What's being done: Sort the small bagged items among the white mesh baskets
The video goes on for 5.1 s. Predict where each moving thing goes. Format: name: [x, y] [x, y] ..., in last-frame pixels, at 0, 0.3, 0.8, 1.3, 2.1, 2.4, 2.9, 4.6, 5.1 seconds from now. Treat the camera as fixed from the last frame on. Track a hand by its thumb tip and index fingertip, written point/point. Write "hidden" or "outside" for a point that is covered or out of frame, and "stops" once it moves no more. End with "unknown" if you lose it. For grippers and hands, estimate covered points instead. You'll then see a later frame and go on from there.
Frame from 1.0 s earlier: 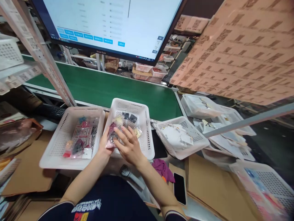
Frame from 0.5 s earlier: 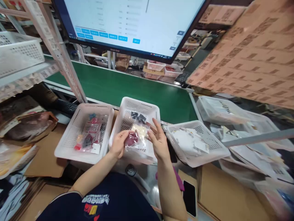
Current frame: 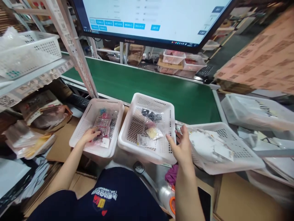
bag of light pink pieces: hidden hidden [97, 133] [120, 121] [155, 114] stops
bag of bright red pieces: hidden hidden hidden hidden [138, 136] [165, 119] [165, 124] hidden hidden
bag of dark grey pieces: hidden hidden hidden hidden [126, 130] [126, 133] [129, 132] [155, 125] [155, 125]
bag of magenta pieces: hidden hidden [84, 126] [114, 130] [118, 126] [119, 125] [122, 125] [153, 138] hidden
bag of blue pieces: [103, 112] [103, 112] [103, 112] [103, 112] [103, 112] [103, 112] [103, 112] [105, 102] [134, 127]
bag of hot pink pieces: [104, 116] [104, 116] [104, 116] [104, 116] [104, 116] [104, 116] [104, 116] [102, 107] [128, 137]
right hand: [166, 134]/[182, 124] [157, 135]/[168, 122] [156, 139]/[158, 128] [129, 135]/[131, 130] [131, 140]/[132, 128] [148, 125]/[153, 117] [139, 133]/[141, 129] [153, 138]/[156, 129] [134, 128]/[136, 121]

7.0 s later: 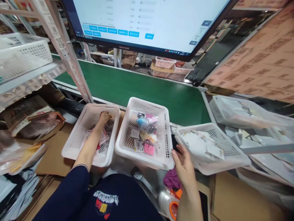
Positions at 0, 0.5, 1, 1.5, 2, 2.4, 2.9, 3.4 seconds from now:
bag of tan pieces: [108, 116] [128, 114] [151, 136] stops
bagged dark red square item: [95, 146] [95, 146] [95, 146] [91, 146] [95, 148] [137, 132] [132, 130] [132, 130]
bunch of pink printed cards: [101, 137] [101, 137] [94, 138] [59, 130] [42, 144] [36, 147] [37, 144] [37, 139]
left hand: [112, 116]/[109, 117] [119, 115]/[119, 102] [93, 135]/[91, 134] [51, 136]/[52, 134] [33, 149]/[35, 148] [32, 149]/[32, 148] unknown
right hand: [171, 151]/[177, 144] [171, 156]/[176, 149] [172, 161]/[177, 151] [91, 149]/[93, 145] [93, 149]/[93, 142] [131, 134]/[134, 131] [88, 137]/[86, 134] [88, 134]/[89, 129]

